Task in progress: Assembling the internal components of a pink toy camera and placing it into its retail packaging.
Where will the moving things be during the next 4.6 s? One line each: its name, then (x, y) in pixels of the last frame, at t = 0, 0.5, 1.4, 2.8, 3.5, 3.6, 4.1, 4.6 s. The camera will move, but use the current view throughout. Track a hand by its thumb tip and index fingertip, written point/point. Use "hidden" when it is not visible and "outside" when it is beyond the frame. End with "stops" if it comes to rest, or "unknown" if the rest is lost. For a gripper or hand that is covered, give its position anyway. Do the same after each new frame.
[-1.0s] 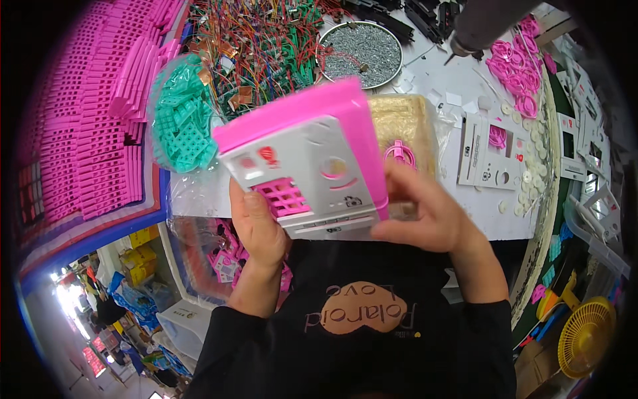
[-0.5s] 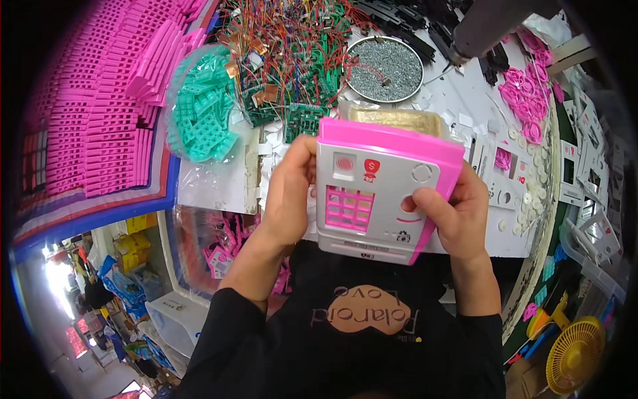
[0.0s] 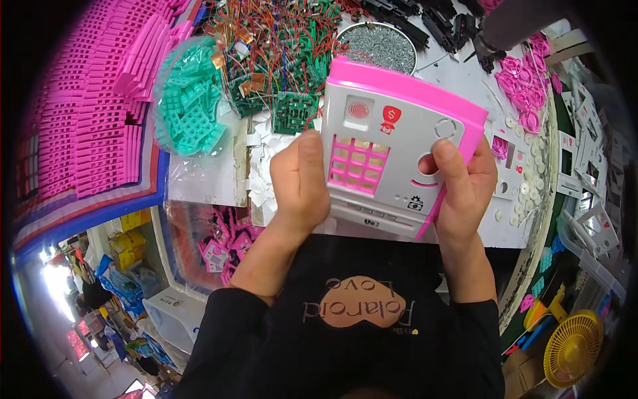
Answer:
pink toy panel with white face: (397, 152) (410, 164) (379, 157) (387, 149) stops
small white round button: hidden hidden hidden hidden (394, 203) (394, 200) (407, 165) hidden
left hand: (305, 132)/(346, 142) (346, 176)/(363, 157) (340, 173)/(346, 164) (373, 197)/(392, 173) (389, 207)/(377, 220) (390, 204)/(377, 213) (369, 185)/(370, 175) (355, 179)/(354, 164)
right hand: (439, 145)/(437, 127) (442, 181)/(438, 168) (427, 214)/(406, 176) (509, 123)/(514, 123) (403, 207)/(409, 196) (403, 201)/(408, 193) (412, 161)/(424, 157) (410, 156)/(421, 152)

